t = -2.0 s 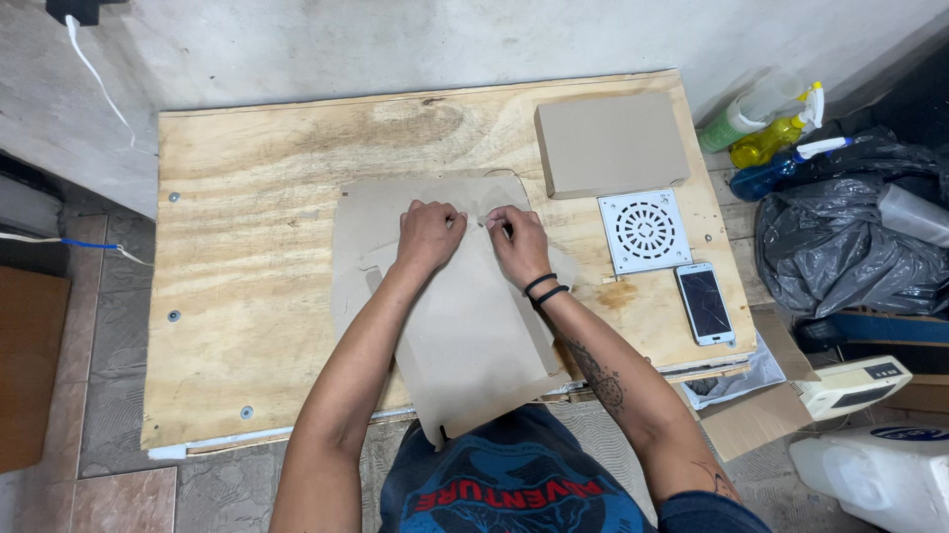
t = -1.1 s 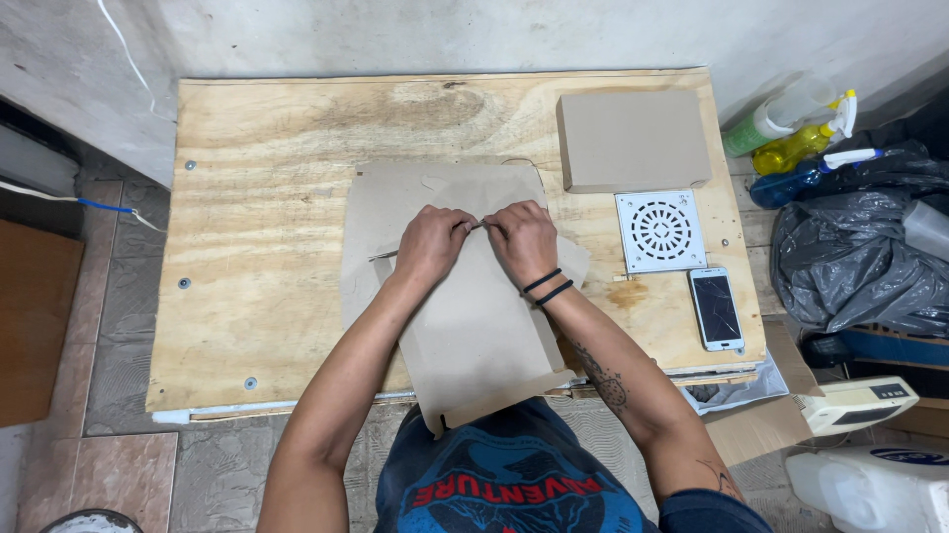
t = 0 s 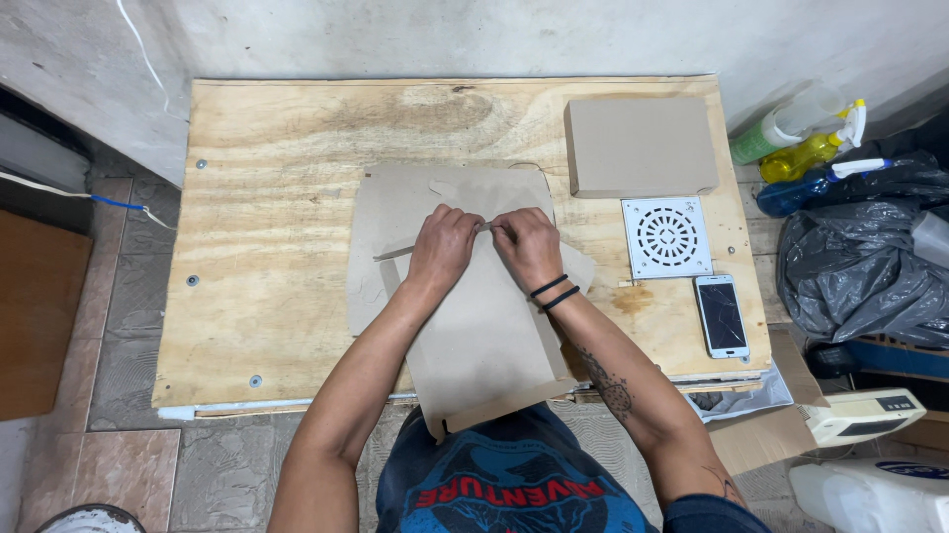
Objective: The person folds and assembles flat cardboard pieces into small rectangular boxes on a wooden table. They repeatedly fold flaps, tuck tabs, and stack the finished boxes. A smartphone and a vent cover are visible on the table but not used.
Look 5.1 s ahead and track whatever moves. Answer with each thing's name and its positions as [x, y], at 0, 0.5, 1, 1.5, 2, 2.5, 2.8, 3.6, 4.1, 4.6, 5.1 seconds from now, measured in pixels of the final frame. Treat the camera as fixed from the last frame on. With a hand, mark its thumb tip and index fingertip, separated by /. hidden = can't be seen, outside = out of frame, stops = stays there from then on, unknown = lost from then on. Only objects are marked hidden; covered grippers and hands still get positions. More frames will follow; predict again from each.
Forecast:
cardboard blank folded into a tray: [479, 323] [477, 323] [478, 323] [477, 324] [468, 312] [453, 307] [441, 305] [424, 272] stops
left hand: [477, 224]/[478, 225] [478, 225]/[477, 226] [478, 229]/[475, 227] [484, 231]/[480, 228] [493, 224]/[490, 221] [395, 243]/[375, 214] [387, 248]/[383, 232] [489, 216]/[478, 206] [489, 216]/[481, 209] [490, 210]/[482, 212] [483, 210]/[481, 208]
right hand: [498, 230]/[495, 224] [497, 229]/[496, 225] [494, 231]/[493, 229] [500, 226]/[493, 218] [506, 224]/[502, 218] [505, 231]/[508, 211] [504, 228]/[501, 218] [503, 220]/[505, 202] [520, 220]/[511, 213] [512, 219]/[514, 215] [541, 246]/[552, 240]

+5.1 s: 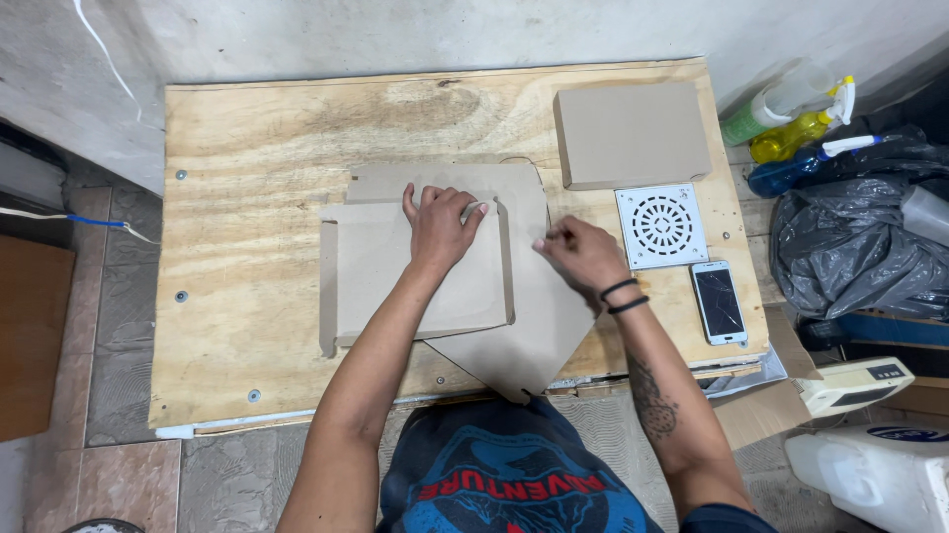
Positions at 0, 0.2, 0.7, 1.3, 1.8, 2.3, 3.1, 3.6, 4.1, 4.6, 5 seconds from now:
cardboard blank folded into a tray: [417, 274] [419, 275] [412, 279] [412, 278] [410, 280] [409, 279] [420, 280] [435, 272] [438, 281] [426, 299] [424, 300]
flat cardboard blank with corner tabs: [519, 333] [531, 324] [527, 292] [509, 306] stops
left hand: [479, 210]/[476, 208] [479, 206]/[477, 208] [467, 203]/[467, 205] [468, 208]/[468, 212] [467, 209]/[467, 219] [458, 221]/[472, 212] [426, 219]/[431, 205] [363, 231]/[358, 213] [434, 195]/[437, 186] [456, 195]/[450, 199] [450, 198]/[454, 208]
right hand: [539, 245]/[549, 238] [569, 284]/[568, 278] [515, 186]/[510, 176] [499, 212]/[494, 207] [492, 216]/[484, 211] [486, 219]/[485, 210] [496, 214]/[491, 208] [499, 235]/[499, 219] [480, 220]/[483, 203] [478, 204]/[477, 184] [472, 211]/[463, 204]

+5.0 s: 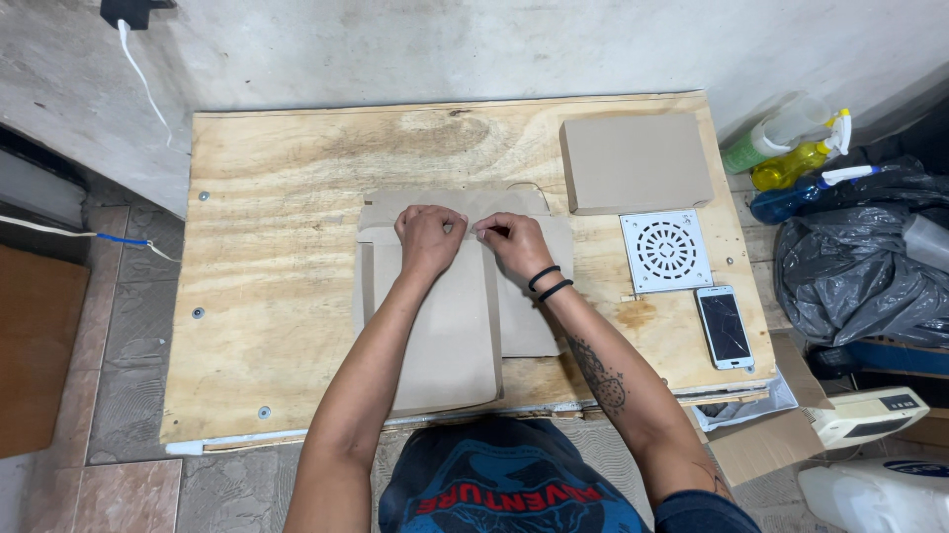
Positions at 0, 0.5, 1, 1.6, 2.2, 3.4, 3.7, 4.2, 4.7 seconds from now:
cardboard blank folded into a tray: [433, 318] [434, 321] [437, 325] [441, 326] [405, 304] [411, 291] stops
left hand: [460, 220]/[464, 228] [454, 231]/[458, 229] [448, 239]/[459, 230] [448, 241]/[459, 231] [389, 243]/[385, 222] [459, 218]/[459, 225] [450, 228]/[458, 227] stops
right hand: [481, 232]/[473, 225] [486, 231]/[478, 227] [480, 235]/[475, 232] [475, 234]/[474, 219] [499, 276]/[494, 257] [490, 226]/[482, 219] [483, 226]/[474, 221] stops

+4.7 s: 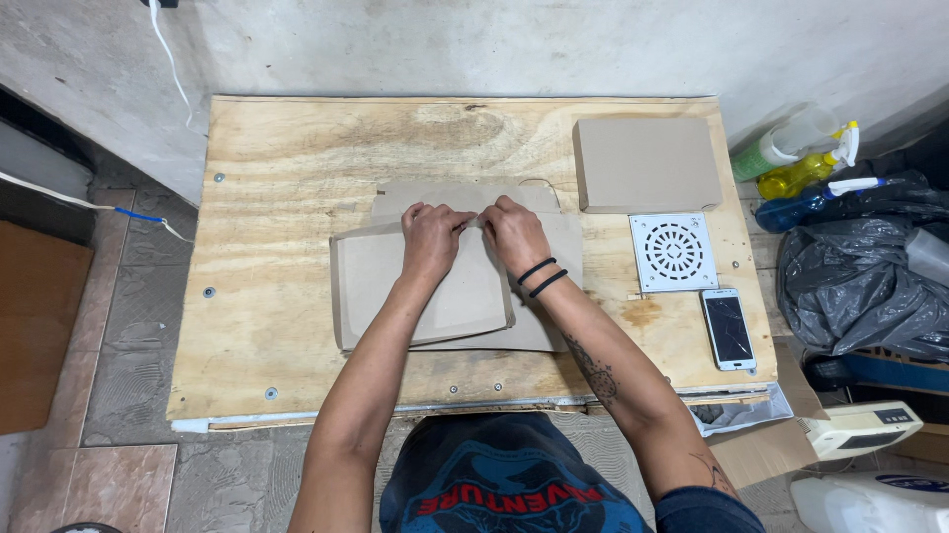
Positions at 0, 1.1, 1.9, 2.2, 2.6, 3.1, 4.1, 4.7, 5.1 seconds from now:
cardboard blank folded into a tray: [423, 283] [442, 269] [319, 291] [259, 315] [248, 325] [246, 317] stops
flat cardboard blank with corner tabs: [529, 318] [529, 318] [529, 318] [529, 318] [529, 318] [432, 279] [467, 271] [454, 253] [453, 256]
left hand: [460, 226]/[472, 217] [359, 250]/[349, 233] [233, 349]/[204, 322] [182, 387]/[162, 376] [166, 394]/[140, 382] [432, 338]/[419, 289] [440, 334]/[425, 283] [395, 306]/[400, 288] [383, 325]/[389, 296]
right hand: [489, 224]/[486, 222] [521, 206]/[519, 202] [409, 269]/[400, 243] [343, 272]/[326, 253] [330, 280]/[313, 272] [493, 268]/[495, 242] [528, 333]/[524, 303] [516, 292]/[508, 281] [530, 308]/[526, 303]

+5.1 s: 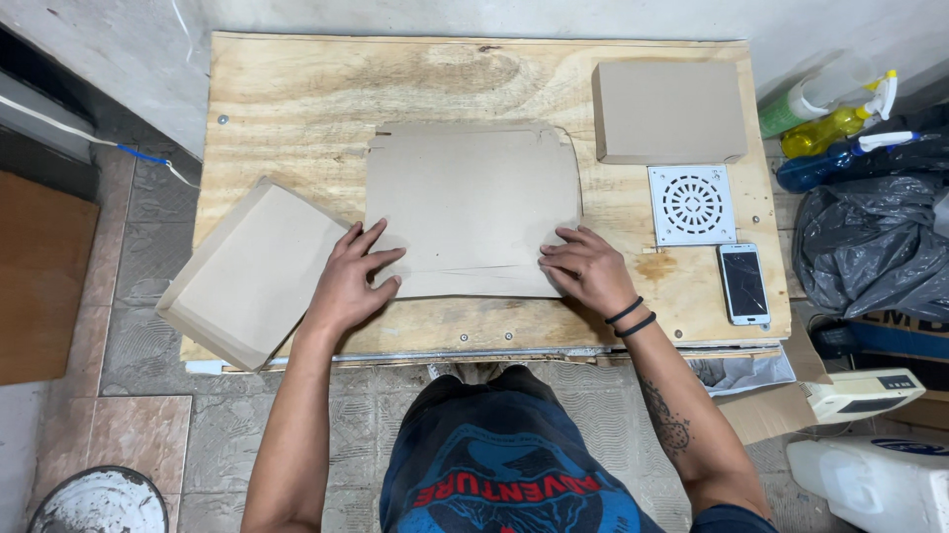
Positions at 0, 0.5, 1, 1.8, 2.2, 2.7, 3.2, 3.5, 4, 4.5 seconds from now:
flat cardboard blank with corner tabs: [472, 204] [469, 216] [470, 233] [471, 239] [473, 246] [473, 249] stops
left hand: [396, 280]/[402, 252] [453, 213]/[445, 180] [466, 252]/[465, 222] [466, 175]/[469, 160] [466, 184]/[473, 174] [428, 187]/[428, 184] [420, 201]/[433, 198] [416, 215]/[436, 205] [454, 210]/[465, 191] [458, 192]/[452, 208]
right hand: [543, 266]/[540, 261] [529, 182]/[531, 158] [512, 187]/[511, 157] [505, 178]/[499, 165] [505, 183]/[497, 174] [505, 182]/[497, 179] [505, 196]/[496, 190] [504, 210]/[492, 194] [487, 204]/[475, 185] [498, 209]/[489, 194]

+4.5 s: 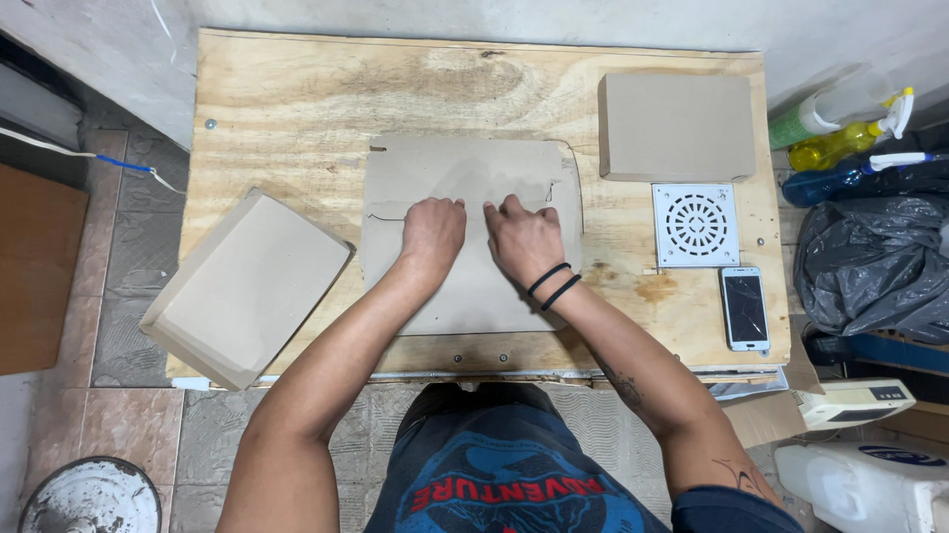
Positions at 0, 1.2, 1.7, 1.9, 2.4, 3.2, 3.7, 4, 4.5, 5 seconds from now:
flat cardboard blank with corner tabs: [466, 269] [481, 260] [484, 266] [483, 261] [484, 250] [499, 193] [483, 213] [487, 212] [483, 208] [482, 192]
left hand: [455, 205]/[448, 219] [427, 188]/[434, 178] [420, 168]/[430, 164] [421, 163]/[433, 160] [422, 147]/[430, 150] [439, 229]/[453, 209] [376, 187]/[399, 194] [370, 191]/[390, 190] [363, 190]/[384, 183] [373, 188]/[400, 188]
right hand: [495, 227]/[486, 210] [589, 173]/[596, 160] [592, 185]/[608, 135] [593, 184]/[609, 134] [597, 174]/[610, 126] [665, 157]/[589, 128] [605, 221]/[602, 184] [606, 237]/[618, 201] [609, 231]/[623, 196] [598, 200]/[609, 174]

